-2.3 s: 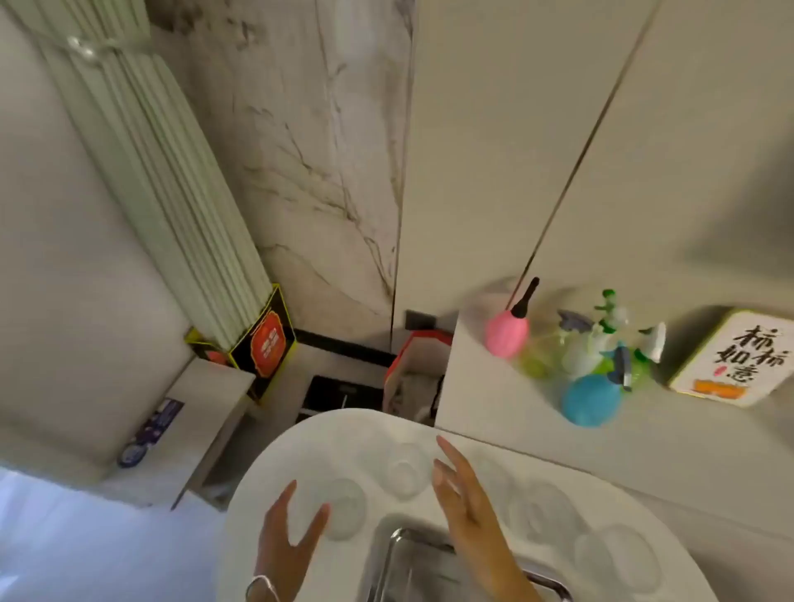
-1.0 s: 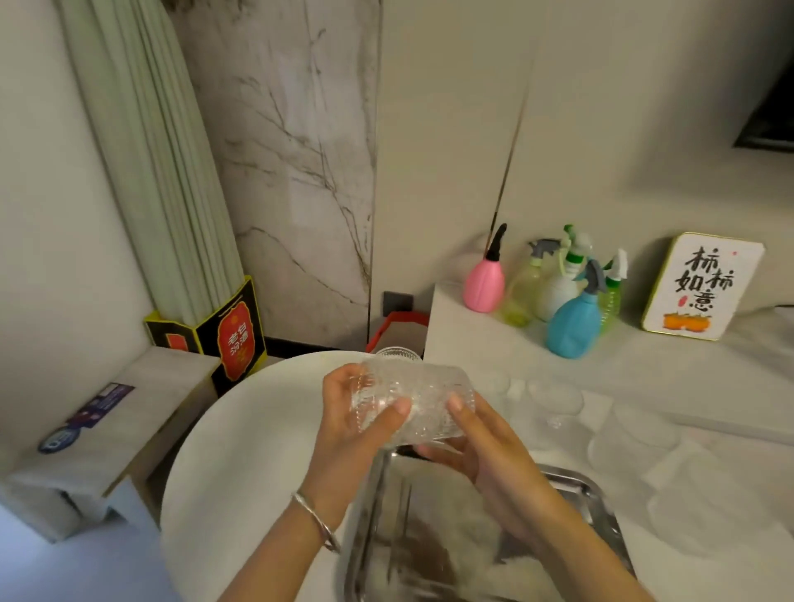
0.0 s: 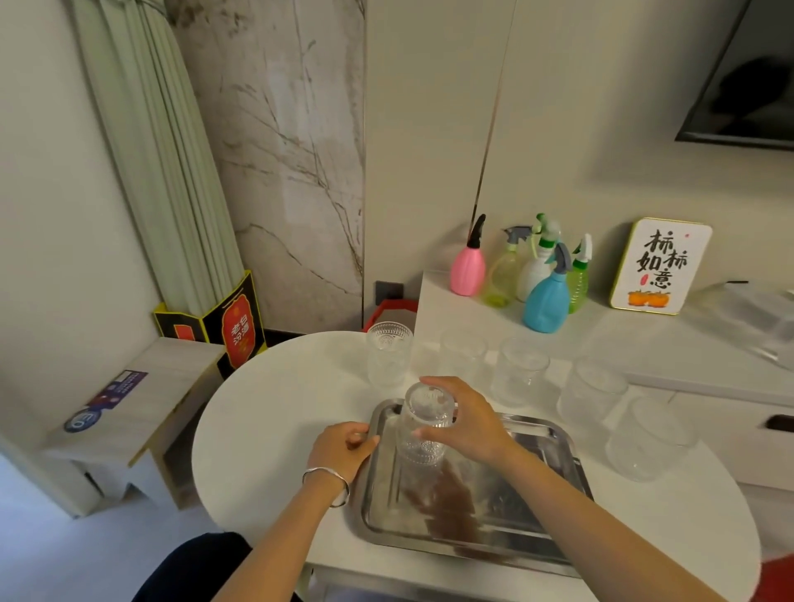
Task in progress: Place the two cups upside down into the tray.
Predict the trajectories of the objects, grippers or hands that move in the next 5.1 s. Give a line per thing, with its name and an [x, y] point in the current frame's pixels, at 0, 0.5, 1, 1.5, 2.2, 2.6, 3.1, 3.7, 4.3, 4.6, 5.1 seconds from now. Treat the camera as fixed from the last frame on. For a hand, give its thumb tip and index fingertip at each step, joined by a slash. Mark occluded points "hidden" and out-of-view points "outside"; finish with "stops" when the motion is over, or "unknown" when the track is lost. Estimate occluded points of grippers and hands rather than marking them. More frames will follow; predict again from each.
clear ribbed glass cup: [390, 354] [390, 354] [391, 345] [432, 304] [499, 407] [482, 430] stops
clear ribbed glass cup: [462, 357] [462, 357] [462, 357] [462, 357] [462, 357] [462, 357] [462, 357] [463, 356] [507, 313] [544, 347] [544, 438]
left hand: [379, 438]/[376, 432] [371, 431]/[372, 443] [410, 357]/[374, 321] [430, 302]/[399, 280] [439, 417]/[421, 372] [439, 416]/[424, 374] [439, 416]/[426, 373] [481, 364]/[452, 318] [504, 308]/[479, 282] [522, 371]/[493, 326] [496, 440]/[482, 388]
right hand: [410, 430]/[419, 378] [404, 427]/[413, 377] [450, 387]/[448, 370] [477, 328]/[472, 306] [493, 402]/[509, 360] [470, 424]/[483, 382] [463, 425]/[475, 384] [512, 370]/[508, 362] [553, 328]/[530, 329] [592, 337]/[585, 317] [531, 437]/[541, 391]

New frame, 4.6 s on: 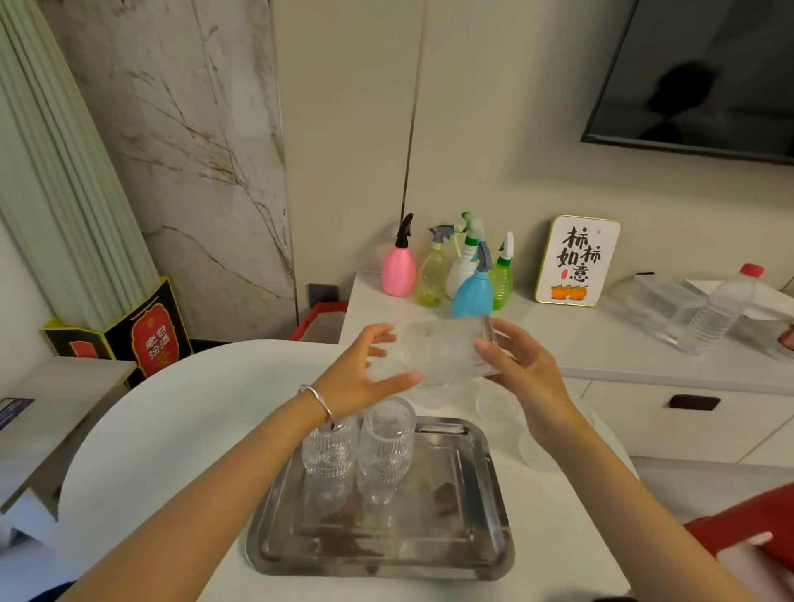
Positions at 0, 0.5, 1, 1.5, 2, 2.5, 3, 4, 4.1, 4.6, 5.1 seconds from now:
clear ribbed glass cup: [440, 351] [450, 442] stops
clear ribbed glass cup: [499, 401] [499, 401] [499, 401] [499, 401] [499, 401] [499, 401] [499, 401] [499, 401] [499, 401] [441, 368] [448, 336]
clear ribbed glass cup: [546, 444] [546, 444] [546, 444] [549, 431] [547, 378] [364, 399] [306, 499] [317, 499] [321, 506] stops
left hand: [417, 377]/[398, 330] [401, 449]/[393, 394] [400, 447]/[391, 393] [428, 389]/[420, 374] [493, 384]/[485, 371] [343, 391]/[342, 359] [312, 508]/[314, 438] [312, 477]/[299, 424] [300, 420]/[290, 386] [464, 360]/[442, 311] [459, 338]/[449, 299]
right hand: [480, 340]/[483, 318] [436, 443]/[451, 393] [427, 441]/[441, 392] [524, 407]/[562, 371] [550, 368]/[583, 338] [401, 406]/[379, 407] [314, 468]/[303, 489] [342, 466]/[334, 468] [366, 443]/[355, 441] [486, 370]/[496, 342] [485, 369]/[491, 338]

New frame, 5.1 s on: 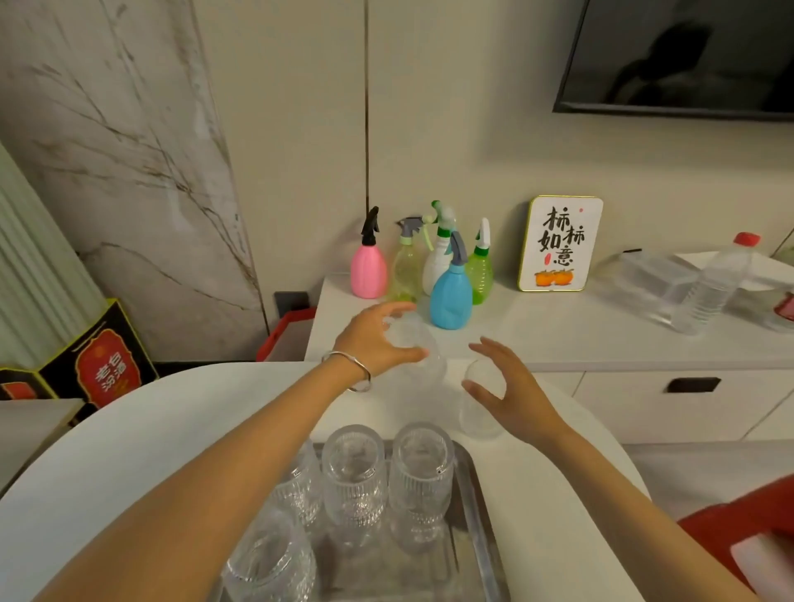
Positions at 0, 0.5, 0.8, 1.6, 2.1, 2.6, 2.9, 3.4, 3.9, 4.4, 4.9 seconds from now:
clear ribbed glass cup: [414, 350] [375, 360] [376, 432] [362, 548] [355, 556] [354, 563] stops
clear ribbed glass cup: [484, 397] [484, 397] [484, 397] [484, 397] [484, 397] [484, 397] [490, 399] [501, 364] [464, 477] [458, 555] [432, 565]
left hand: [430, 350]/[416, 304] [327, 376]/[319, 317] [295, 443]/[308, 387] [302, 504]/[302, 444] [304, 480]/[306, 435] [466, 403]/[453, 357] [518, 413]/[485, 353] [506, 356]/[476, 327] [388, 530]/[384, 430] [367, 530]/[366, 446] [368, 525]/[365, 444]
right hand: [463, 382]/[468, 345] [414, 375]/[402, 332] [413, 463]/[406, 385] [331, 588]/[340, 484] [331, 579]/[335, 489] [526, 392]/[543, 370] [531, 397]/[527, 395] [537, 379]/[512, 363] [502, 488]/[503, 401] [457, 584]/[455, 486] [425, 584]/[417, 500]

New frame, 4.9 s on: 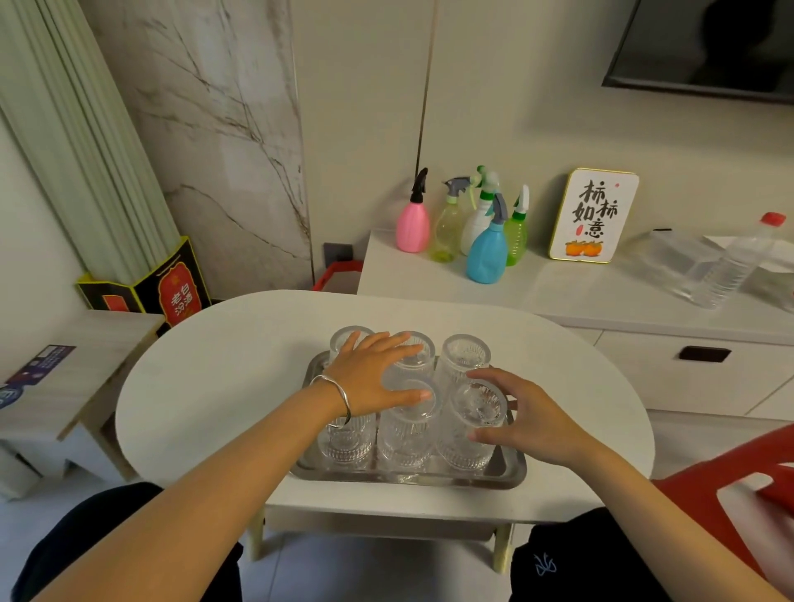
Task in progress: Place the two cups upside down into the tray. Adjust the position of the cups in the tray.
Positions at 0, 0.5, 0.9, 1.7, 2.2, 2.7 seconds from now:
clear ribbed glass cup: [346, 436] [346, 436] [346, 416] [346, 416] [347, 436] [347, 436]
left hand: [424, 392]/[421, 342] [406, 380]/[393, 311] [349, 462]/[338, 356] [359, 453]/[338, 356] [416, 447]/[426, 355] [413, 442]/[425, 355]
right hand: [466, 434]/[464, 376] [465, 440]/[482, 353] [457, 463]/[477, 359] [450, 460]/[473, 361] [449, 449]/[437, 365] [449, 445]/[438, 368]

